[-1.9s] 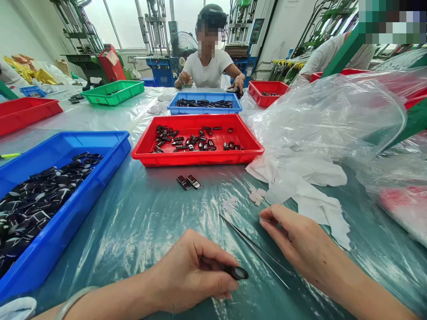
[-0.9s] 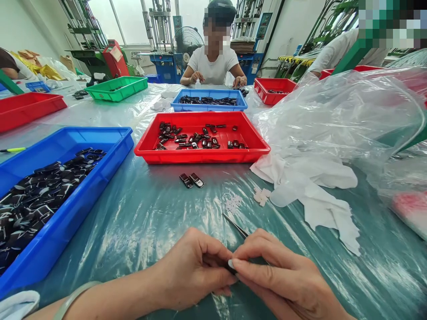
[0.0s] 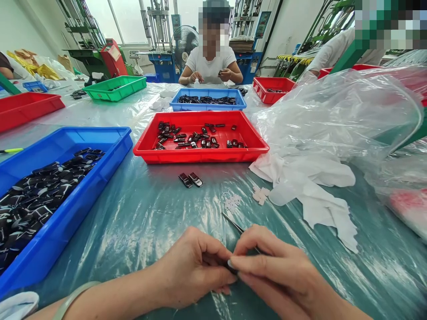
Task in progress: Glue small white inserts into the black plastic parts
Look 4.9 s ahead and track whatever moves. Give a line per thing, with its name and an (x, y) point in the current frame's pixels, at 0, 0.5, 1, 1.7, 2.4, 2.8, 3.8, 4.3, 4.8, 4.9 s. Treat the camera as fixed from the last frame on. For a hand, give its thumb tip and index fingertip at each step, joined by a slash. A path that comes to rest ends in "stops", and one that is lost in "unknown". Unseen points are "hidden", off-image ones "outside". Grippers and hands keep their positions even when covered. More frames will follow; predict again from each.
black plastic key-fob shell: (227, 266) (228, 265) (230, 266) (231, 271) (235, 279) (235, 280) (210, 242) hidden hidden hidden
small white oval insert: (231, 263) (234, 264) (236, 264) (240, 274) (246, 285) (246, 285) hidden hidden hidden hidden
left hand: (238, 281)/(244, 284) (240, 282)/(237, 277) (240, 283)/(238, 277) (237, 288)/(247, 292) (239, 290)/(253, 294) (240, 294)/(251, 302) (212, 252)/(207, 266) unknown
right hand: (247, 266)/(234, 275) (247, 219)/(234, 220) (245, 213)/(236, 216) (243, 268)/(255, 284) (245, 289)/(262, 295) (245, 293)/(250, 295) (233, 265)/(238, 270) (234, 263)/(239, 270) (238, 272)/(241, 277) (239, 272)/(240, 277)

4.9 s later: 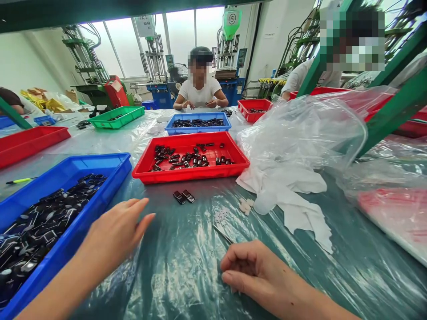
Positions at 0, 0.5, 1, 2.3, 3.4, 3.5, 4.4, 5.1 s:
black plastic key-fob shell: (179, 197) (179, 197) (179, 197) (216, 269) (223, 277) stops
translucent glue bottle: (265, 200) (265, 200) (265, 200) (268, 199) (245, 251) (244, 252) (243, 255) (245, 259)
left hand: (148, 212)/(146, 203) (174, 200)/(173, 193) (186, 202)/(185, 195) (217, 277)/(217, 269) (226, 293)/(227, 280) (226, 295)/(228, 283) (225, 296)/(229, 287) (224, 296)/(229, 282)
right hand: (221, 276)/(224, 282) (224, 277)/(226, 285) (222, 276)/(226, 286) (253, 202)/(257, 191) (258, 249)/(235, 235) (257, 254)/(234, 238) (259, 265)/(232, 243) (263, 265)/(234, 246)

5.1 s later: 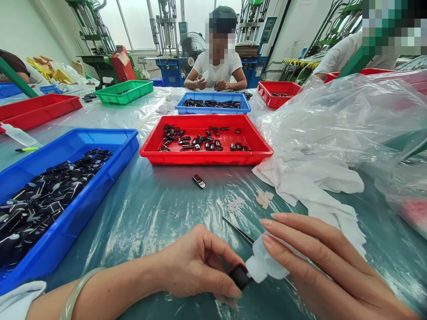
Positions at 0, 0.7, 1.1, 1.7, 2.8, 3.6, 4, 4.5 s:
black plastic key-fob shell: (240, 276) (239, 280) (235, 282) (238, 276) (238, 276) (237, 278) (235, 274) (236, 285)
translucent glue bottle: (269, 259) (290, 218) (287, 211) (267, 252) (268, 261) (287, 200) (294, 194) (291, 196)
left hand: (245, 299)/(250, 282) (247, 308)/(254, 284) (246, 308)/(258, 289) (246, 303)/(249, 284) (248, 304)/(250, 286) (245, 305)/(253, 284) (240, 294)/(247, 283) (236, 299)/(247, 292)
right hand: (300, 274)/(263, 246) (279, 220)/(276, 199) (278, 214)/(276, 197) (292, 252)/(260, 240) (292, 265)/(258, 253) (274, 213)/(270, 196) (283, 198)/(282, 191) (287, 198)/(309, 170)

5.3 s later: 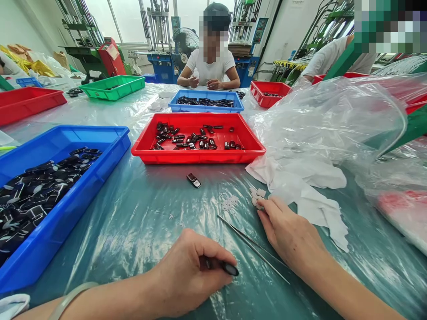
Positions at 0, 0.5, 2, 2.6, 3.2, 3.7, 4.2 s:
black plastic key-fob shell: (227, 268) (228, 268) (222, 262) (181, 190) (185, 195) (180, 190) (214, 245)
small white oval insert: (260, 206) (254, 218) hidden (181, 182) (186, 190) (180, 184) (219, 244)
left hand: (232, 279)/(239, 272) (231, 274)/(240, 271) (230, 269)/(239, 281) (191, 196)/(189, 193) (191, 202)/(191, 197) (186, 195)/(186, 192) (217, 260)/(225, 251)
right hand: (263, 208)/(259, 210) (260, 219)/(261, 231) unknown

